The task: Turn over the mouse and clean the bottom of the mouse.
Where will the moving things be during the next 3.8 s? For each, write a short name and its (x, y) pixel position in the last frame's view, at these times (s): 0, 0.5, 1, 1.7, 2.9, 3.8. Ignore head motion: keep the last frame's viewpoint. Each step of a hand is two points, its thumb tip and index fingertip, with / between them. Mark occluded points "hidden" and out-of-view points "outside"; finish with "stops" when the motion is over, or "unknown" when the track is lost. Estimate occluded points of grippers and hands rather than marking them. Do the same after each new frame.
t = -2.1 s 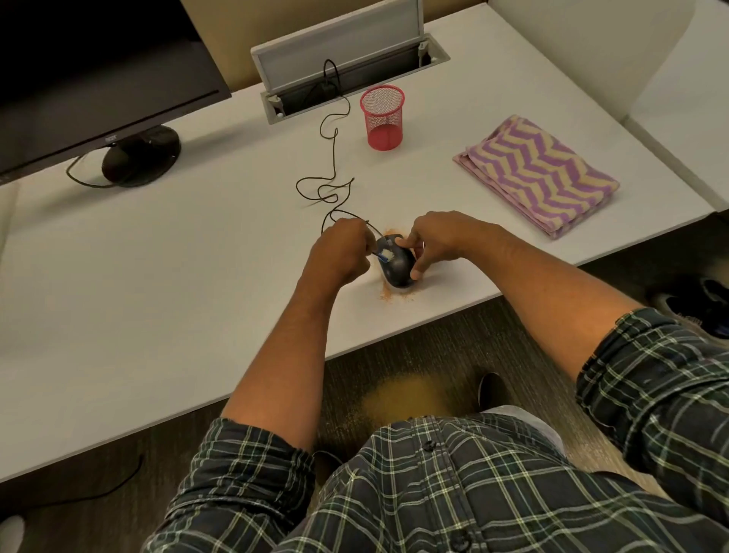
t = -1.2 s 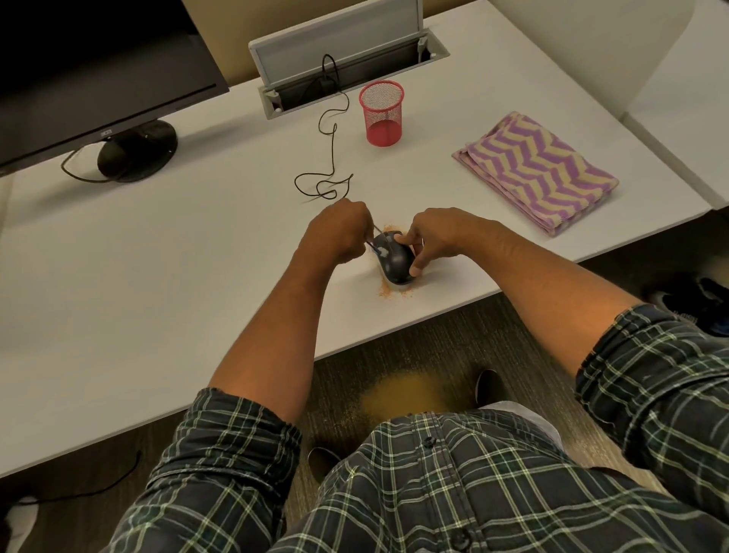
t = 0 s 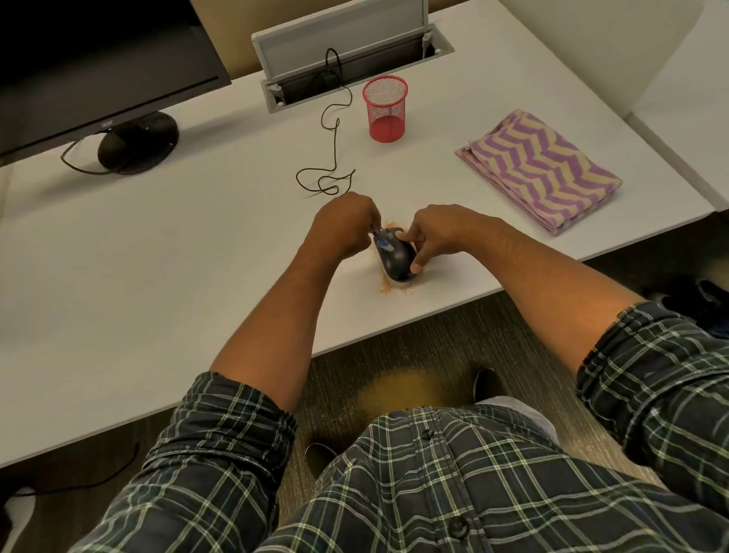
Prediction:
small blue brush: (380, 238) (378, 238) (375, 245) (375, 241) (373, 230) (370, 225)
left hand: (358, 236)/(375, 231) (360, 237)/(367, 232) (364, 244)/(368, 241) (361, 238)/(364, 237) (358, 222)/(364, 220) (356, 220)/(360, 219)

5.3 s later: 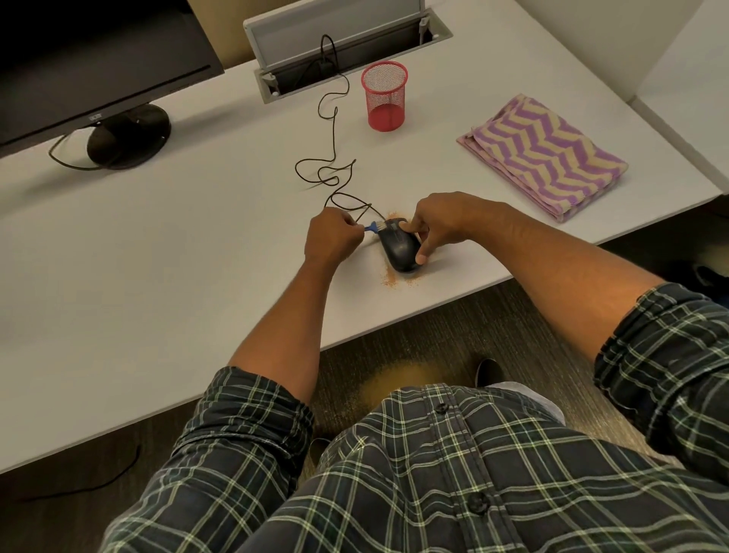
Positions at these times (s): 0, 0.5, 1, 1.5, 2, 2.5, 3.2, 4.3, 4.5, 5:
small blue brush: (370, 228) (378, 229) (383, 242) (381, 227) (383, 212) (410, 230) (406, 229) (417, 232) (419, 217) (416, 222)
left hand: (356, 231)/(356, 237) (367, 232)/(364, 238) (372, 244)/(366, 250) (368, 233)/(373, 235) (396, 226)/(396, 227) (415, 268)/(377, 208) (413, 270)/(381, 200) (414, 269)/(384, 212) stops
right hand: (415, 259)/(405, 229) (416, 260)/(405, 229) (415, 260)/(408, 231) (414, 261)/(405, 227) (398, 235)/(387, 222) (418, 227)/(422, 231) (410, 224)/(411, 219) (425, 229)/(423, 223) (424, 218)/(423, 212) (418, 217)/(419, 213)

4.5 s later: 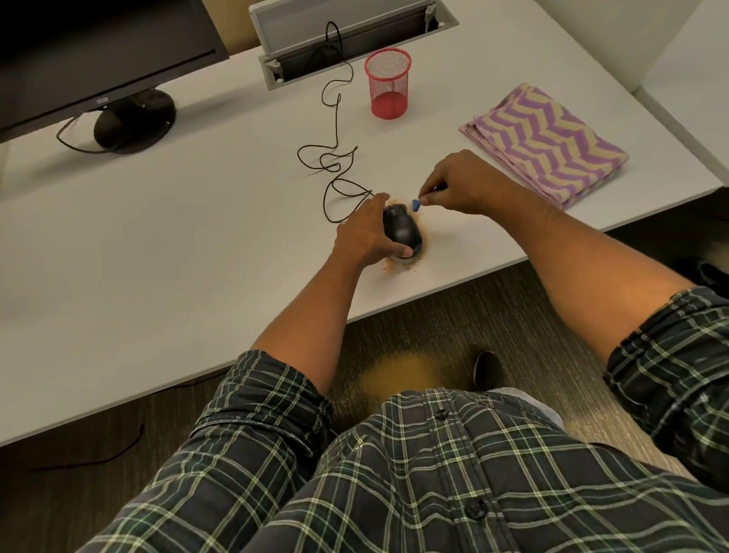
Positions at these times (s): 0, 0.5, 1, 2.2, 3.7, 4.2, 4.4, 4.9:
small blue brush: (418, 203) (415, 207) (411, 210) (396, 192) (415, 213) (419, 213) (442, 239) (415, 228)
left hand: (412, 254)/(385, 199) (411, 254)/(384, 198) (410, 255)/(381, 195) (412, 256)/(380, 196) (411, 255)/(380, 198) (411, 254)/(385, 203) (412, 256)/(389, 212) (386, 239)/(386, 200)
right hand: (423, 204)/(422, 198) (417, 203)/(418, 199) (417, 203)/(416, 200) (400, 190)/(401, 187) (424, 205)/(421, 203) (428, 212)/(424, 210) (442, 232)/(439, 231) (422, 229)/(419, 226)

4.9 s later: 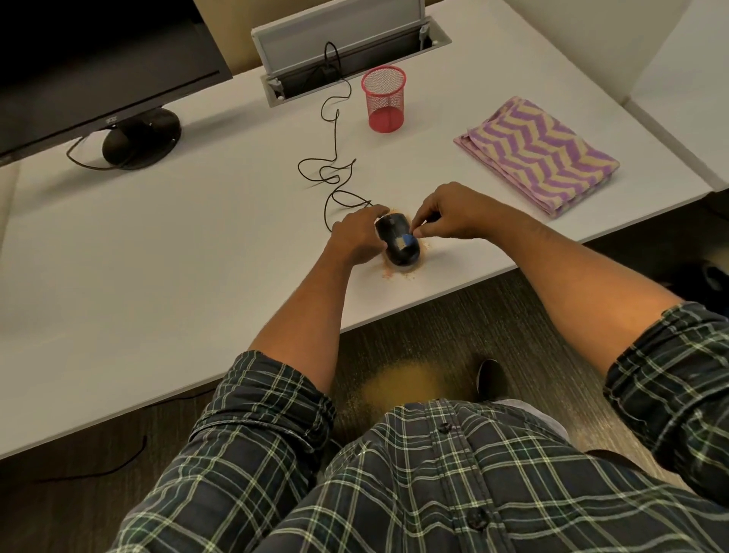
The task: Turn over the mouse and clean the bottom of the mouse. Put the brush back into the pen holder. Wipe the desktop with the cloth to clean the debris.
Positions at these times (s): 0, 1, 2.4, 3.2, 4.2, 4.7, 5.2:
black wired mouse: (398, 239) (402, 240) (402, 260) stops
small blue brush: (411, 236) (424, 217) (397, 62) hidden (384, 99) stops
purple and cream chevron cloth: (538, 155) (538, 155) (538, 155) (538, 155) (543, 163) (534, 174) (521, 171)
left hand: (384, 247)/(383, 210) (403, 240)/(393, 206) (382, 89)/(371, 69) (394, 105)/(390, 94) (489, 145)/(484, 141) (484, 152)/(483, 137) (474, 165)/(462, 136)
right hand: (418, 237)/(415, 234) (432, 211)/(426, 210) (403, 51)/(407, 49) (411, 72)/(417, 74) (495, 150)/(517, 133) (493, 152)/(508, 150) (515, 136)/(534, 155)

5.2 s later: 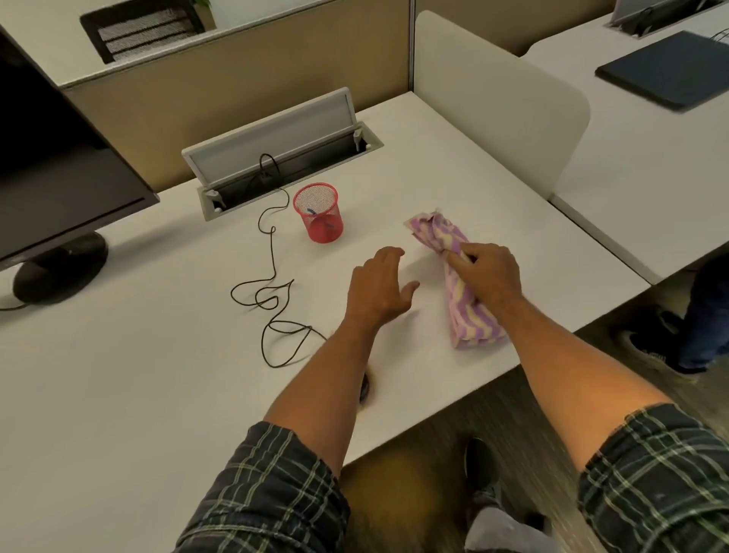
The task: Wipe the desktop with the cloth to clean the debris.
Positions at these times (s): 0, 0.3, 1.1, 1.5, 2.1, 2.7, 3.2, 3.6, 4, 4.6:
black wired mouse: (364, 387) (364, 387) (353, 366) (338, 354) (247, 342) (236, 358) (260, 356) (279, 352) (286, 353) (311, 363)
purple and cream chevron cloth: (465, 279) (446, 297) (432, 321) (431, 326) (366, 398) (329, 493) (336, 487) (448, 449) (592, 401) (623, 444)
left hand: (415, 284)/(399, 253) (394, 328)/(361, 286) (366, 412)/(343, 344) (342, 396)/(325, 332) (253, 390)/(226, 317) (238, 417)/(205, 341) (262, 412)/(235, 337) (278, 407)/(253, 332) (288, 411)/(267, 334) (313, 417)/(298, 340)
right hand: (451, 254)/(472, 274) (429, 272)/(445, 284) (399, 299)/(411, 298) (395, 311)/(401, 297) (330, 381)/(328, 349) (297, 475)/(285, 434) (345, 491)/(301, 480) (412, 497)/(418, 456) (521, 407)/(539, 386) (659, 420)/(657, 412)

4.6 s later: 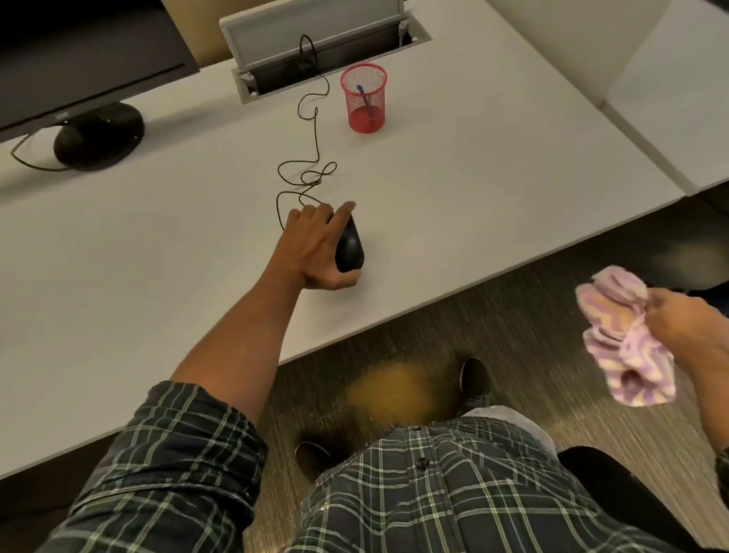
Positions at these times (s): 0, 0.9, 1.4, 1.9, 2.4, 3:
black wired mouse: (347, 244) (376, 257) (375, 259) (375, 258) (375, 254) (379, 252)
purple and cream chevron cloth: (624, 335) (608, 297) (646, 199) (533, 186) (522, 168) (519, 168)
left hand: (358, 272)/(347, 205) (386, 282)/(371, 225) (387, 283)/(371, 226) (387, 282)/(371, 224) (386, 279)/(370, 222) (391, 277)/(373, 220)
right hand: (663, 313)/(662, 310) (607, 243)/(609, 244) (712, 144)/outside (490, 187)/(500, 161) (489, 173)/(484, 148) (475, 178)/(480, 149)

